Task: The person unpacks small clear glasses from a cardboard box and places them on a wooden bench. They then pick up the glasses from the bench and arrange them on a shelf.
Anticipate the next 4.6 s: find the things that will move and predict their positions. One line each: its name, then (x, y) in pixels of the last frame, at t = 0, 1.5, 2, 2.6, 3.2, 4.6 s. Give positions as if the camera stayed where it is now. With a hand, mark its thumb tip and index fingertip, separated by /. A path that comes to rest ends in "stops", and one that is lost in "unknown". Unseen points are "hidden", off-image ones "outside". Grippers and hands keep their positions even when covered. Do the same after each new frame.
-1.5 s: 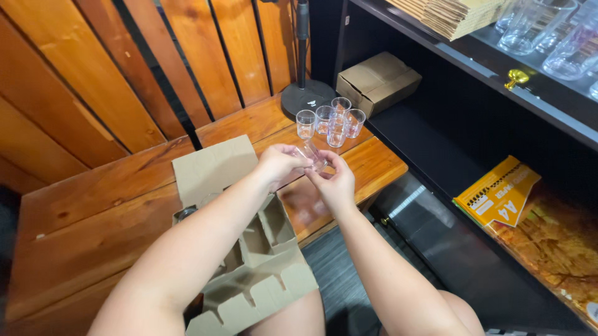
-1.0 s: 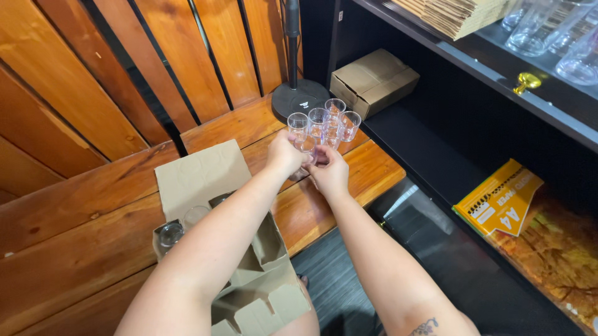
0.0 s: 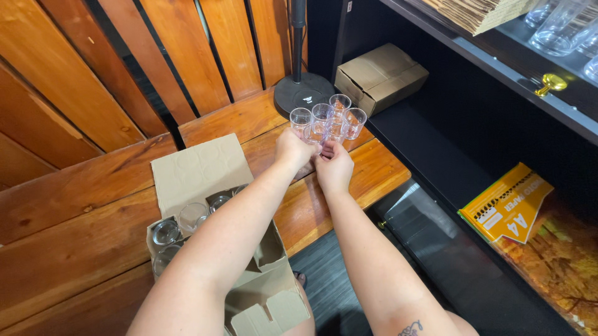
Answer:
small clear glass: hidden (168, 295) (167, 291) (154, 270) (271, 189) (369, 140)
left hand: (321, 151)/(303, 140) (156, 312)/(153, 294) (159, 308)/(156, 290) (166, 292)/(148, 254) (271, 207)/(262, 183) (375, 153)/(366, 144)
right hand: (313, 155)/(324, 144) (174, 308)/(178, 280) (161, 314)/(181, 287) (155, 285)/(169, 245) (276, 212)/(292, 181) (364, 149)/(378, 135)

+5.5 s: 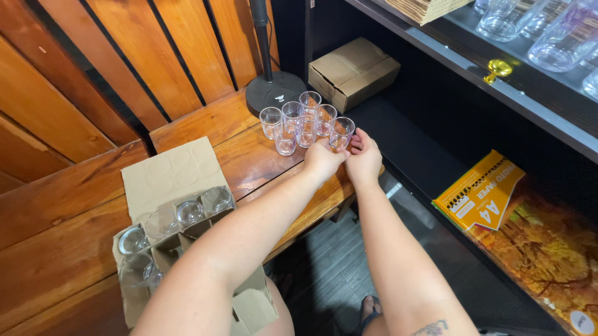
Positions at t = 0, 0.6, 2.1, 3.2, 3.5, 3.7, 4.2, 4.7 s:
small clear glass: (140, 272) (140, 272) (135, 275) (258, 190) (310, 168) (319, 150) (322, 143) (323, 140)
left hand: (350, 152)/(336, 142) (202, 201)/(204, 175) (125, 301)/(110, 271) (250, 215)/(242, 182) (307, 185)/(300, 161) (317, 168)/(311, 154) (329, 155)/(324, 147) (326, 154)/(320, 147)
right hand: (340, 148)/(356, 130) (290, 162)/(292, 154) (140, 300)/(141, 263) (247, 218)/(264, 184) (299, 185)/(318, 164) (313, 166)/(330, 148) (316, 152)/(335, 141) (317, 148)/(337, 142)

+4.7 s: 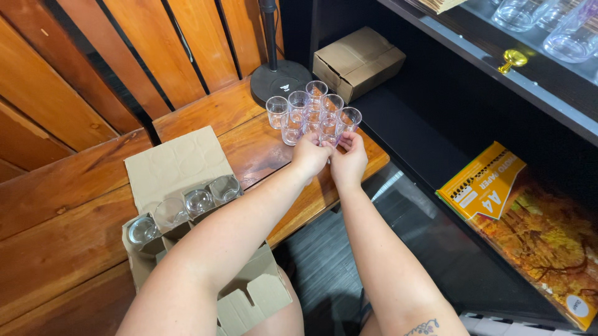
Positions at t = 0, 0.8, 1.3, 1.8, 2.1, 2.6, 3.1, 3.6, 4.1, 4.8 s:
small clear glass: (224, 189) (224, 189) (221, 191) (222, 189) (223, 189) (226, 162) (294, 154) (310, 143) (309, 142) (309, 147)
left hand: (331, 147)/(325, 139) (204, 181)/(202, 163) (196, 215)/(192, 196) (207, 212)/(202, 192) (208, 211)/(204, 191) (219, 186)/(206, 155) (301, 176)/(291, 148) (307, 160)/(300, 152) (309, 157)/(299, 149) (293, 159)/(285, 145)
right hand: (324, 141)/(343, 134) (299, 164)/(304, 158) (224, 203)/(227, 180) (223, 207)/(221, 183) (226, 206)/(224, 180) (224, 185)/(225, 146) (290, 173)/(307, 142) (302, 161)/(321, 145) (304, 160)/(319, 149) (309, 165)/(321, 159)

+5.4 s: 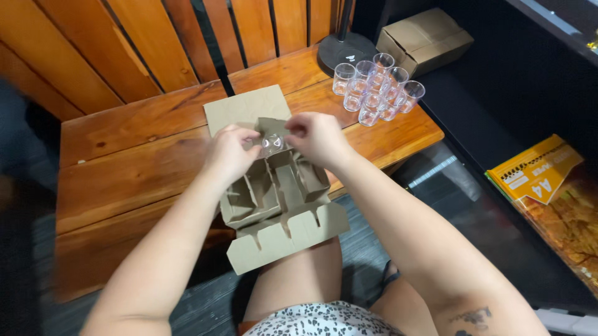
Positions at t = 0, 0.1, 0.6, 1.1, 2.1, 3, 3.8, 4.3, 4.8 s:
small clear glass: (272, 144) (271, 142) (264, 142) (267, 134) (383, 111) (424, 119) (428, 114) stops
left hand: (263, 148)/(260, 135) (262, 150)/(260, 139) (260, 152)/(262, 141) (257, 151)/(258, 138) (395, 124)/(385, 110) (428, 132)/(419, 115) (436, 130)/(418, 112) (436, 131)/(419, 114) (430, 134)/(415, 115)
right hand: (287, 139)/(288, 127) (276, 145)/(276, 131) (266, 150)/(269, 140) (260, 145)/(263, 129) (400, 123)/(408, 111) (416, 128)/(434, 112) stops

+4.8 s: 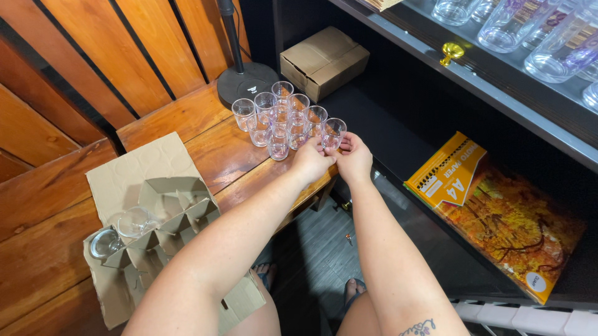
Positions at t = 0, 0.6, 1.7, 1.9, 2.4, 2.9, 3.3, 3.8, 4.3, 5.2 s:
small clear glass: (136, 223) (136, 223) (136, 223) (136, 223) (136, 226) (132, 223) (125, 200) (272, 166) (314, 155) (316, 145)
left hand: (337, 159)/(322, 140) (338, 159)/(323, 140) (113, 235)/(107, 208) (99, 247)/(90, 225) (113, 250)/(105, 226) (119, 243)/(107, 225) (106, 233)/(84, 198) (263, 188)/(257, 161) (314, 176)/(303, 154) (314, 181)/(304, 164)
right hand: (323, 149)/(339, 134) (326, 151)/(340, 133) (249, 151)/(251, 143) (154, 197)/(151, 184) (148, 228)/(141, 213) (131, 243)/(122, 215) (118, 229)/(114, 187) (258, 191)/(279, 162) (306, 172)/(325, 154) (316, 159)/(335, 149)

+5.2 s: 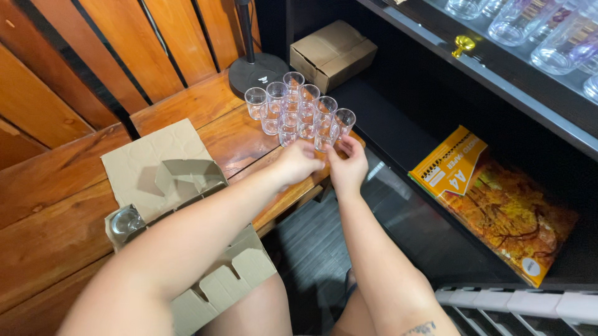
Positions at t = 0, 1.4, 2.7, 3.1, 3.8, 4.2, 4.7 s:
small clear glass: (125, 222) (113, 230) (100, 205) (219, 163) (308, 151) (307, 151) (303, 152)
left hand: (324, 166)/(314, 151) (104, 245)/(100, 231) (69, 220)/(98, 211) (212, 164)/(207, 156) (314, 169)/(306, 157) (316, 169)/(308, 155) (220, 143)/(222, 132)
right hand: (326, 146)/(343, 137) (108, 244)/(117, 226) (90, 222)/(100, 179) (210, 186)/(223, 153) (308, 164)/(318, 144) (300, 160)/(323, 147) (301, 165)/(309, 163)

